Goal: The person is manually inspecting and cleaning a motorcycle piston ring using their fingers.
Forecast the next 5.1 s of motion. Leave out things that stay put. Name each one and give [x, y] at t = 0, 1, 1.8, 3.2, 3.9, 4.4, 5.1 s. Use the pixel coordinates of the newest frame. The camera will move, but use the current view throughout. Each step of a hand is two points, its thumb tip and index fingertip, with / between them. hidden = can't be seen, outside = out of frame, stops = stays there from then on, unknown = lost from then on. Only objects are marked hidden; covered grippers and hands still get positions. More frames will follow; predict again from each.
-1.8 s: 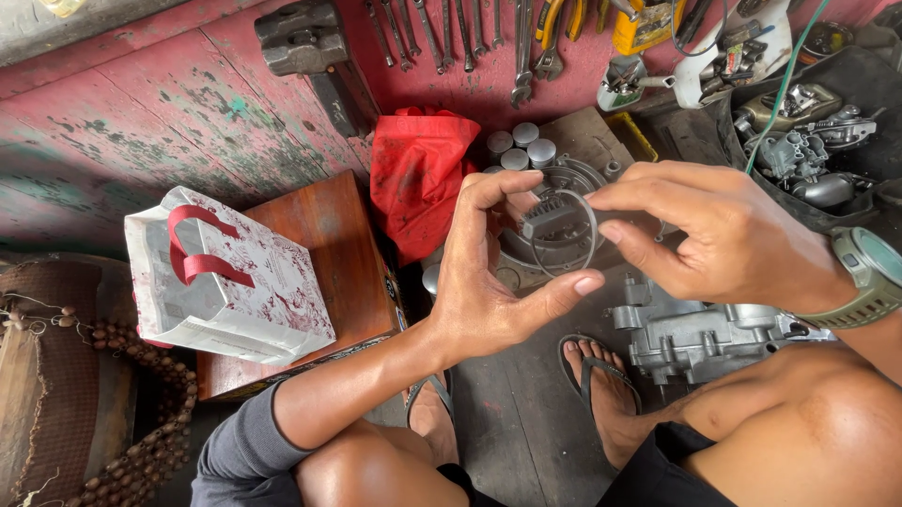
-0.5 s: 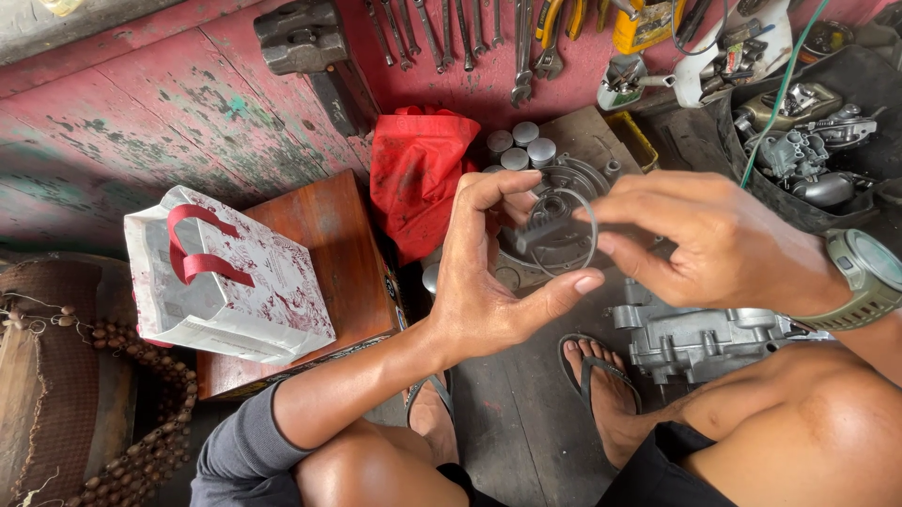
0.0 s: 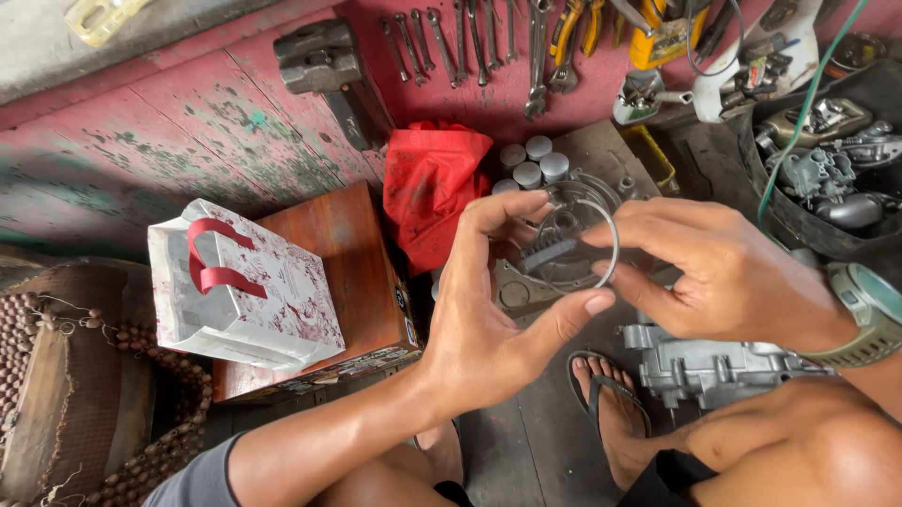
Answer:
thin metal piston ring: [578, 246] [557, 245] stops
left hand: [595, 297]/[533, 198] [572, 294]/[510, 203] stops
right hand: [616, 275]/[592, 242] [602, 253]/[573, 226] [604, 254]/[571, 228] [595, 267]/[564, 243] [597, 268]/[566, 243] [597, 268]/[566, 247] [598, 259]/[566, 232]

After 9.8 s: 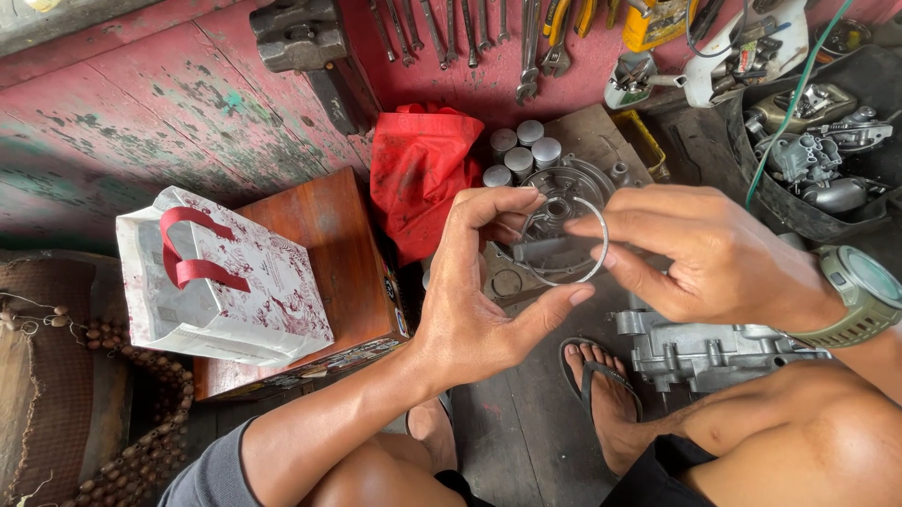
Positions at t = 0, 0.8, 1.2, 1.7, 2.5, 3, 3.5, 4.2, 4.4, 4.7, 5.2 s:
thin metal piston ring: [565, 241] [563, 242] [565, 243] [562, 240] [560, 180] [590, 186] [566, 228] [565, 238] [569, 238] [568, 239] [563, 243]
small folded gray sandpaper strip: [541, 249] [539, 253] [543, 237] [538, 250] [544, 192] [583, 198] [549, 235] [536, 256] [542, 257] [544, 266] [543, 249]
left hand: [579, 289]/[526, 194] [576, 289]/[526, 193] [575, 293]/[526, 195] [574, 288]/[526, 189] [571, 235]/[521, 117] [593, 243]/[553, 125] [569, 279]/[535, 170] [569, 294]/[529, 178] [571, 292]/[527, 177] [569, 294]/[542, 179] [559, 294]/[544, 189]
right hand: [606, 258]/[574, 231] [608, 264]/[573, 235] [614, 246]/[573, 222] [605, 257]/[573, 236] [606, 206]/[579, 189] [621, 208]/[599, 195] [594, 239]/[565, 228] [595, 254]/[564, 244] [599, 252]/[568, 243] [601, 263]/[571, 250] [603, 248]/[572, 234]

